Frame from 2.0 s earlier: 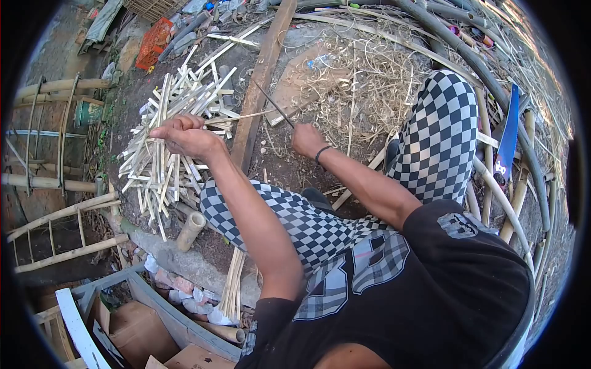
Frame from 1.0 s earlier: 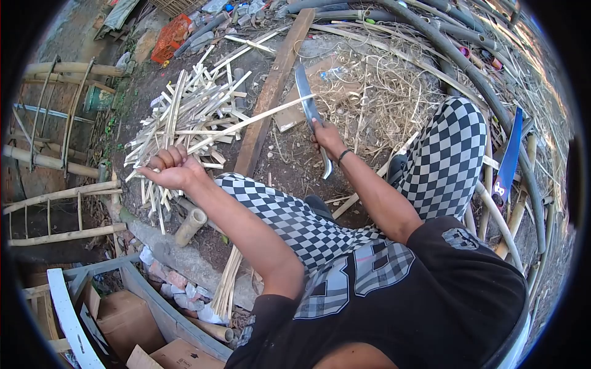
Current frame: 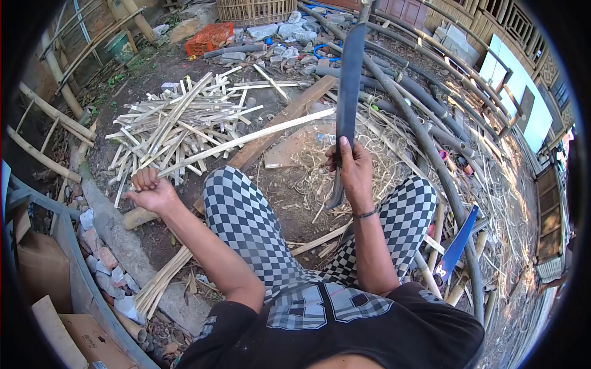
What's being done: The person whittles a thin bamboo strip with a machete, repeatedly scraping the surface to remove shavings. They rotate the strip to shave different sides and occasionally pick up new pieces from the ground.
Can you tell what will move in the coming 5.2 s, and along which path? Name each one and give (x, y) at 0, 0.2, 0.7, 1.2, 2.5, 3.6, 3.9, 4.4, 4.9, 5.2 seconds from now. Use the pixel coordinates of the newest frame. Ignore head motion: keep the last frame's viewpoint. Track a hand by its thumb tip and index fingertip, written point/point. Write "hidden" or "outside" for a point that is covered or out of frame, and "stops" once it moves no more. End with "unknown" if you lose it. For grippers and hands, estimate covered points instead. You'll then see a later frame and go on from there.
steel machete: (346, 115) (345, 123) (329, 130) (320, 136) (336, 138) (314, 138) (352, 135) (357, 137) (339, 141) (318, 145)
thin bamboo strip: (240, 140) (251, 144) (267, 132) (264, 140) (273, 140) (305, 144) (291, 142) (273, 149) (240, 147) (251, 145)
left hand: (121, 193)/(138, 187) (125, 185)/(143, 180) (140, 176)/(164, 170) (142, 172)/(168, 166) (158, 166)/(189, 159) (193, 147)/(225, 145) (166, 152)/(192, 148) (140, 159)/(168, 160) (123, 182)/(151, 175) (129, 175)/(162, 169)
right hand: (348, 134)/(336, 145) (349, 137)/(339, 153) (332, 150)/(328, 163) (328, 151)/(322, 167) (327, 153)/(319, 170) (317, 158)/(310, 174) (351, 148)/(337, 164) (356, 147)/(345, 163) (334, 152)/(327, 169) (316, 157)/(312, 174)

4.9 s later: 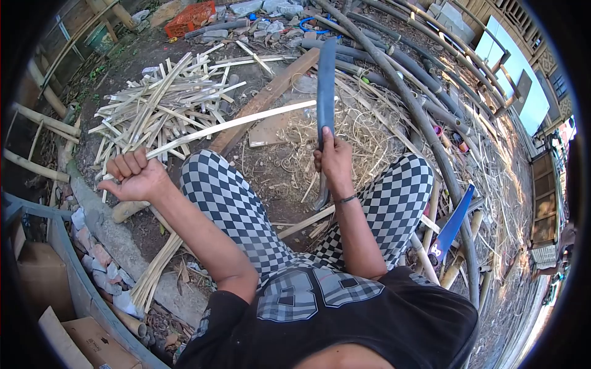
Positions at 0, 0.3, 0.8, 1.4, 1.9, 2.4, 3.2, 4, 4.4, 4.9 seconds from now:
steel machete: (325, 115) (301, 121) (272, 132) (285, 126) (357, 133) (430, 36) (391, 19) (345, 32) (340, 37) (337, 39)
thin bamboo strip: (214, 129) (225, 125) (242, 125) (262, 120) (263, 130) (359, 73) (314, 56) (313, 68) (306, 71) (307, 69)
left hand: (96, 181)/(124, 170) (100, 174)/(132, 162) (133, 145)/(171, 140) (156, 133)/(194, 132) (122, 134)/(148, 134) (312, 107)/(314, 99) (282, 108)/(285, 115) (293, 105)/(291, 115) (287, 102)/(282, 111) (291, 95)/(285, 106)
right hand: (319, 128)/(312, 147) (299, 134)/(296, 153) (286, 141)/(285, 161) (284, 143)/(280, 163) (345, 121)/(334, 128) (404, 33)/(401, 45) (390, 37)/(387, 41) (358, 41)/(363, 56) (353, 48)/(360, 60) (346, 52)/(354, 68)

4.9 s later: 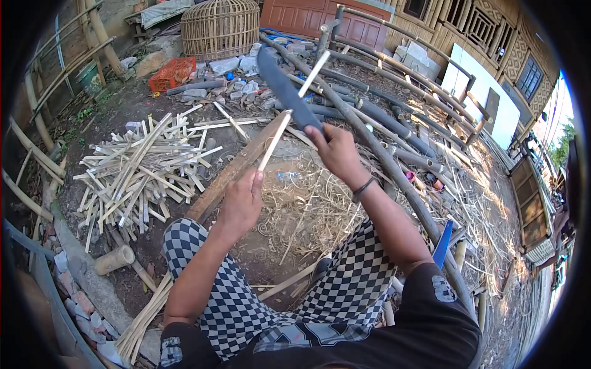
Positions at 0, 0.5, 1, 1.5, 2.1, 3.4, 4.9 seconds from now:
steel machete: (301, 111) (296, 109) (261, 134) (254, 145) (325, 90) (302, 110) (271, 131)
thin bamboo strip: (273, 145) (265, 148) (254, 146) (251, 144) (270, 148) (262, 155) (257, 156)
left hand: (259, 171)/(255, 180) (251, 173)/(248, 182) (242, 168)/(244, 173) (240, 167)/(242, 178) (250, 176)/(254, 194) (249, 179)/(245, 195) (248, 174)/(245, 187)
right hand: (309, 124)/(319, 137) (291, 131)/(302, 143) (272, 149)/(287, 154) (265, 158)/(280, 164) (327, 101)/(335, 117) (311, 117)/(317, 131) (285, 135)/(297, 144)

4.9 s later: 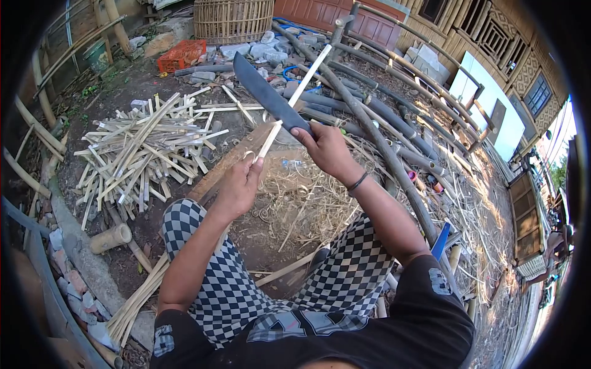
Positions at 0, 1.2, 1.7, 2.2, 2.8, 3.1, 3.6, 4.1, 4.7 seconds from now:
steel machete: (286, 115) (340, 85) (361, 75) (363, 78) (365, 78) (370, 78) (379, 78) (387, 77) (365, 82)
thin bamboo strip: (271, 138) (274, 135) (292, 150) (296, 152) (295, 145) (294, 144) (301, 150) (307, 152) (296, 152)
left hand: (260, 156)/(255, 169) (258, 155)/(259, 176) (271, 167)/(264, 191) (276, 168)/(267, 192) (275, 166)/(269, 188) (273, 170)/(265, 189) (278, 175)/(266, 189) (281, 179)/(271, 187) (277, 175)/(268, 186)
right hand: (301, 121)/(311, 131) (340, 93)/(340, 111) (360, 86)/(363, 98) (363, 90)/(365, 104) (365, 90)/(365, 103) (370, 89)/(371, 103) (378, 88)/(377, 101) (387, 88)/(385, 96) (367, 93)/(368, 104)

